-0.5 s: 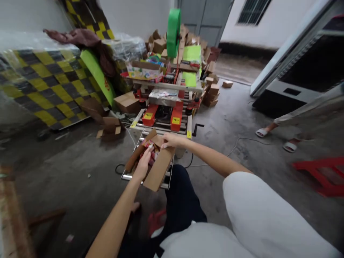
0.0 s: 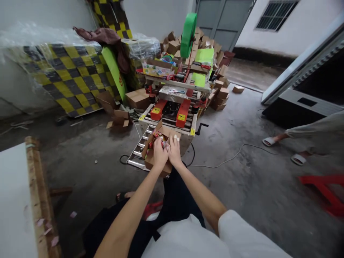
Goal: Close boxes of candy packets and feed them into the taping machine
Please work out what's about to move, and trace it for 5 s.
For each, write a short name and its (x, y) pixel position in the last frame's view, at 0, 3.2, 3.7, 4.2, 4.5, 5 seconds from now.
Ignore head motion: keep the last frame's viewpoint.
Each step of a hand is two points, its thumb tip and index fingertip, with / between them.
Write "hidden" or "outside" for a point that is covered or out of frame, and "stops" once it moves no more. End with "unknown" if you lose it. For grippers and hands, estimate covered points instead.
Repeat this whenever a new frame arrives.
cardboard box of candy packets: hidden (45, 208) (152, 148) (155, 148) (150, 150) (152, 151)
red and white candy packet: hidden (116, 215) (182, 143) (179, 137) (156, 141) hidden
left hand: (164, 146)/(163, 138) (129, 204)/(123, 191) (176, 147)/(176, 139) (125, 151)/(110, 143) (131, 155)/(121, 140) (160, 157)/(159, 141)
right hand: (167, 145)/(169, 135) (131, 171)/(121, 180) unknown

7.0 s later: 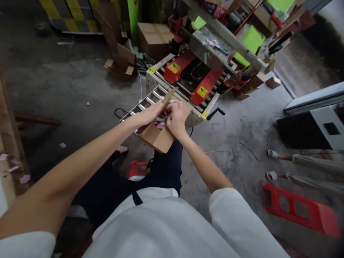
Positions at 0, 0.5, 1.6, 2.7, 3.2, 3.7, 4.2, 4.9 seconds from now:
cardboard box of candy packets: (164, 123) (164, 121) (186, 81) hidden hidden hidden hidden hidden
cardboard box of candy packets: hidden hidden hidden hidden (52, 144) (161, 122) (167, 125) (156, 124)
left hand: (166, 106)/(165, 103) (166, 118)/(167, 108) (54, 139)/(54, 129) unknown
right hand: (170, 114)/(164, 109) (173, 105)/(172, 102) (167, 98)/(176, 82) outside (142, 137)/(127, 146) (185, 120)/(183, 123) (197, 126)/(188, 119) (174, 145)/(175, 135)

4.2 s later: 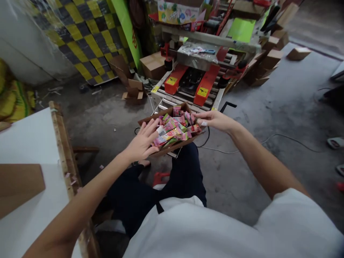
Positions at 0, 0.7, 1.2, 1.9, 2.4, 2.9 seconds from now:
cardboard box of candy packets: (172, 130) (163, 130) (172, 131) (178, 135) (177, 129) (186, 87)
left hand: (159, 148)/(163, 126) (170, 145)/(174, 133) (178, 137)/(179, 127) (174, 127)/(175, 118) (172, 123)/(174, 115) (95, 164)/(88, 155)
right hand: (197, 124)/(190, 119) (183, 146)/(184, 137) (186, 126)/(185, 116) (185, 125)/(184, 111) (165, 157)/(170, 131) (170, 97)/(182, 80)

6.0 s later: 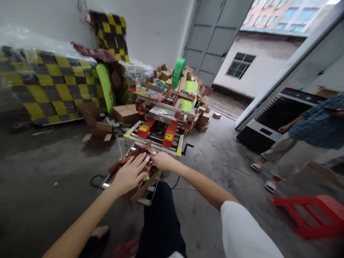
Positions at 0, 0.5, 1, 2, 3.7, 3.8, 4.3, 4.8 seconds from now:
cardboard box of candy packets: (134, 174) (134, 167) (133, 168) (138, 167) (152, 168) (152, 165) (157, 136) (145, 138)
left hand: (146, 171)/(149, 157) (153, 172)/(150, 159) (149, 165)/(150, 156) (141, 161)/(143, 157) unknown
right hand: (152, 161)/(152, 161) (156, 182)/(148, 158) (145, 165)/(147, 155) (150, 159)/(144, 158) (139, 211)/(143, 176) (140, 208)/(143, 174) (148, 150)/(152, 135) (113, 234)/(104, 227)

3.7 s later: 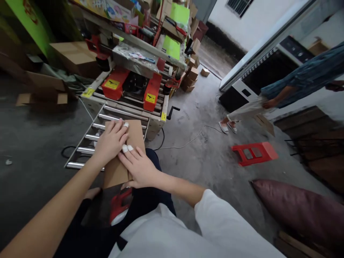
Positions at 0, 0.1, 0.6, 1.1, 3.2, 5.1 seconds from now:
cardboard box of candy packets: (124, 153) (122, 150) (128, 98) (104, 104) hidden hidden
right hand: (120, 188)/(119, 153) (121, 186)/(119, 151) (122, 118)/(125, 97) (95, 209)/(82, 206) (135, 122)/(134, 124) (123, 139)/(127, 134)

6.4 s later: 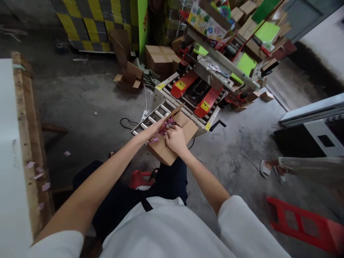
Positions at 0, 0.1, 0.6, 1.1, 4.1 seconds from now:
left hand: (164, 117)/(169, 116) (168, 122)/(172, 118) (170, 134)/(173, 126) (178, 119)/(178, 113) unknown
right hand: (165, 131)/(164, 133) (172, 127)/(168, 130) (184, 130)/(189, 122) (180, 135)/(183, 123) (158, 165)/(157, 150)

